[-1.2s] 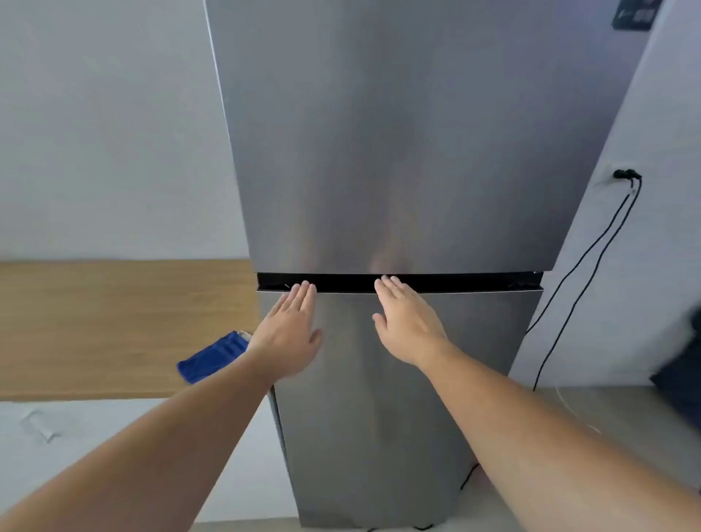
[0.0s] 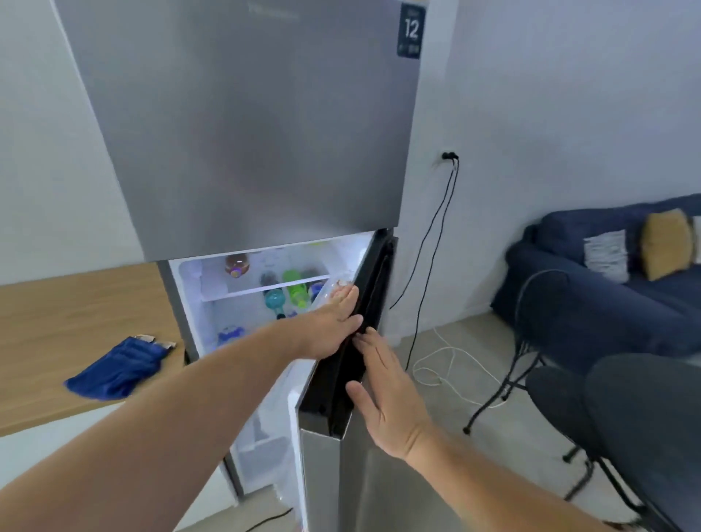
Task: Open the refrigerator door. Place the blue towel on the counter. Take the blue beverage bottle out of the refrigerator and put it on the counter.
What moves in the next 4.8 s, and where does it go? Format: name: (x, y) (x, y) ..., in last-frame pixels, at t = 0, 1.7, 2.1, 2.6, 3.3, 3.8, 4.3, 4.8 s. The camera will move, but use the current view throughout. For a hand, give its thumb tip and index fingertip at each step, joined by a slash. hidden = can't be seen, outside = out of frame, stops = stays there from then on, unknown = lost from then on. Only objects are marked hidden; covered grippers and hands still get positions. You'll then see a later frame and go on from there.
gray lower refrigerator door: (350, 395) (408, 373) stops
blue beverage bottle with black label: (273, 294) (273, 294) (273, 294) (273, 294) (273, 294) (273, 294) (284, 314) (279, 335)
left hand: (353, 319)/(350, 291) (178, 383)/(174, 354) (121, 396)/(67, 350) (137, 379)/(104, 338) (240, 353)/(227, 319) (250, 345)/(241, 316) (285, 335)/(281, 297) (281, 350)/(281, 325)
right hand: (347, 376)/(354, 339) (258, 371)/(277, 340) (104, 395)/(113, 332) (136, 352)/(145, 339) (250, 328)/(263, 303) (281, 323)/(277, 298) (302, 340)/(294, 317) (305, 329)/(300, 317)

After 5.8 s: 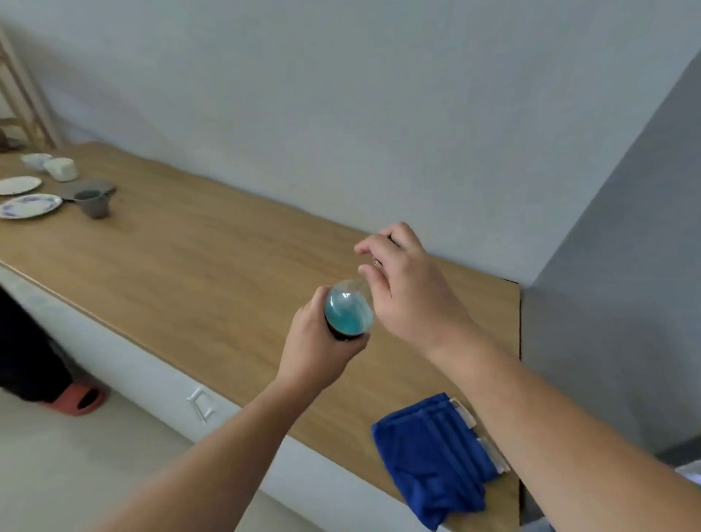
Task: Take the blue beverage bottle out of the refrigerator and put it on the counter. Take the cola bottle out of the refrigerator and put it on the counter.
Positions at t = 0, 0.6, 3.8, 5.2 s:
blue beverage bottle with black label: (348, 310) (332, 293) (335, 301) (335, 301)
left hand: (371, 337)/(348, 304) (357, 326)/(303, 283) unknown
right hand: (369, 266)/(361, 254) (331, 269)/(336, 211) unknown

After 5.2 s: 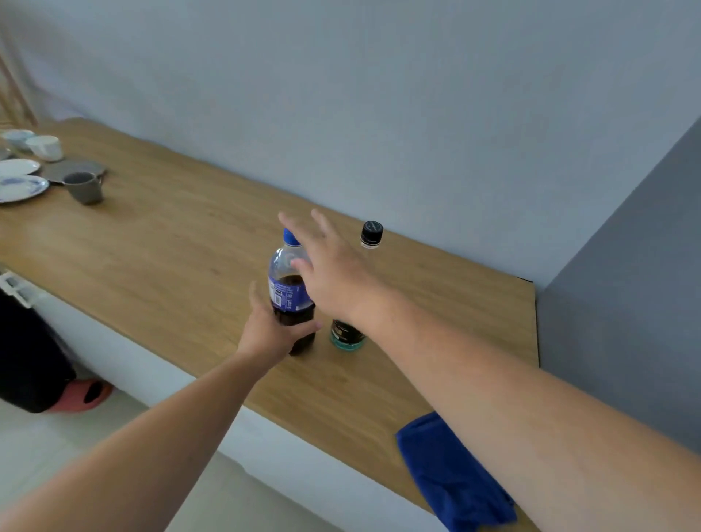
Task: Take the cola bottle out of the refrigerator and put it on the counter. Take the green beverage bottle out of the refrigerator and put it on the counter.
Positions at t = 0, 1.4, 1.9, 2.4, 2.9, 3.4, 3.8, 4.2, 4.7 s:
green beverage bottle: (693, 461) (693, 461) (689, 473) (685, 486) outside outside outside (391, 381) (334, 347)
left hand: (323, 323)/(265, 285) outside unknown
right hand: (301, 258)/(283, 218) outside unknown

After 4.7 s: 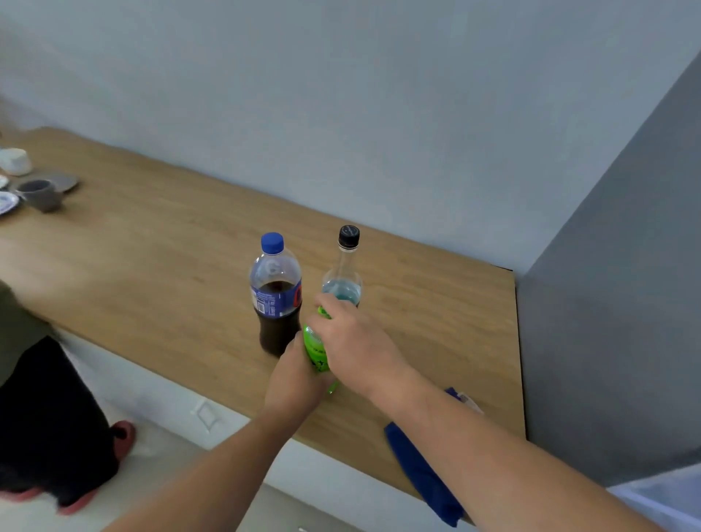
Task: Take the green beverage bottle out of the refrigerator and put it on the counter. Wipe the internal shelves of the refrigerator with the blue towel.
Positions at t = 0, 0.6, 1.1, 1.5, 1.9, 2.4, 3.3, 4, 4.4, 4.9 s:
blue towel: (425, 461) (429, 444) (452, 466) (475, 531) outside (648, 477) (601, 441) (597, 391) (535, 359) (695, 431)
left hand: (341, 363)/(330, 340) (396, 488)/(391, 408) (433, 516)/(447, 431) outside/(461, 514) outside (636, 499)/(601, 429) (593, 480)/(554, 410) (592, 480)/(548, 406) stops
right hand: (331, 339)/(313, 330) (428, 515)/(448, 396) (445, 512)/(473, 450) outside outside (691, 526)/(671, 480) (588, 444)/(583, 413) (586, 400)/(579, 384) (534, 376)/(521, 367) (673, 432)/(672, 426)

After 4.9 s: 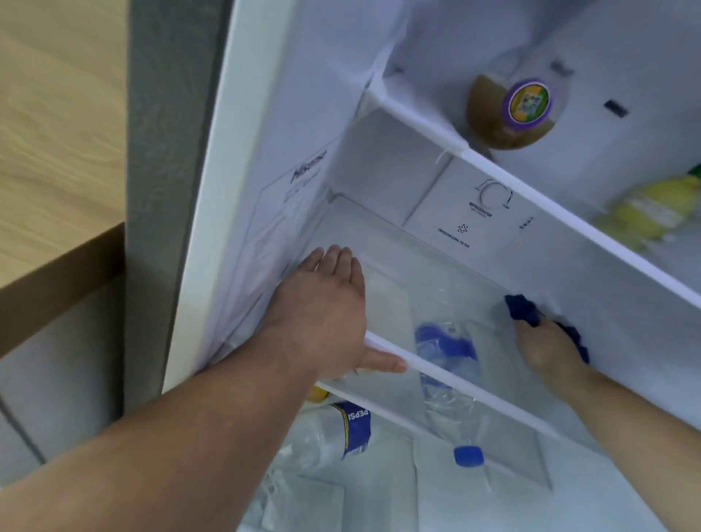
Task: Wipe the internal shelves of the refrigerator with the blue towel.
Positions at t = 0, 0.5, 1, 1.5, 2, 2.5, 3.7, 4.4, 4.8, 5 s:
blue towel: (542, 321) (376, 218) (523, 306) (580, 400) (389, 250) (420, 321) outside hidden outside outside
left hand: (400, 359)/(355, 248) (414, 367)/(357, 254) (402, 360)/(355, 254) (414, 356)/(356, 257) (412, 361)/(355, 254) (422, 371)/(357, 254) unknown
right hand: (522, 311)/(519, 314) (368, 232)/(368, 218) (505, 306)/(503, 300) (552, 402)/(548, 386) (367, 257)/(360, 228) (439, 386)/(458, 291) unknown

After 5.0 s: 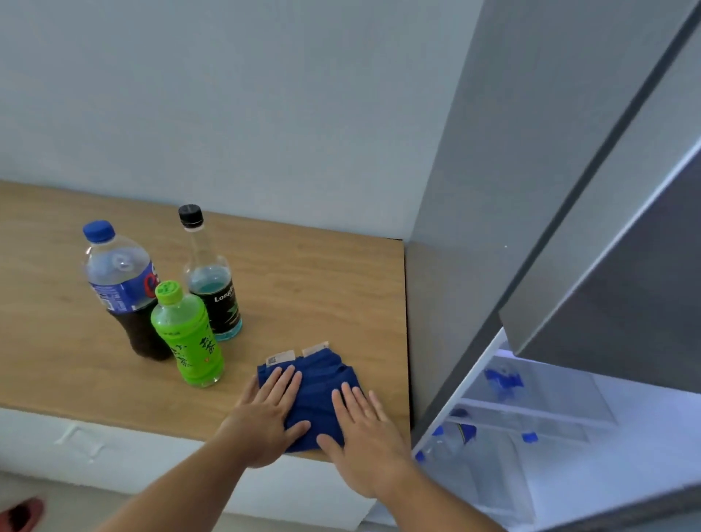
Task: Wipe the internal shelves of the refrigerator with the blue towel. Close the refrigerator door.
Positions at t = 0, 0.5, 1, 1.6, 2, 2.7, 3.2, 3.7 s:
left hand: (308, 422)/(298, 370) (415, 467)/(399, 404) outside outside unknown
right hand: (318, 432)/(335, 384) (490, 513)/(471, 462) unknown

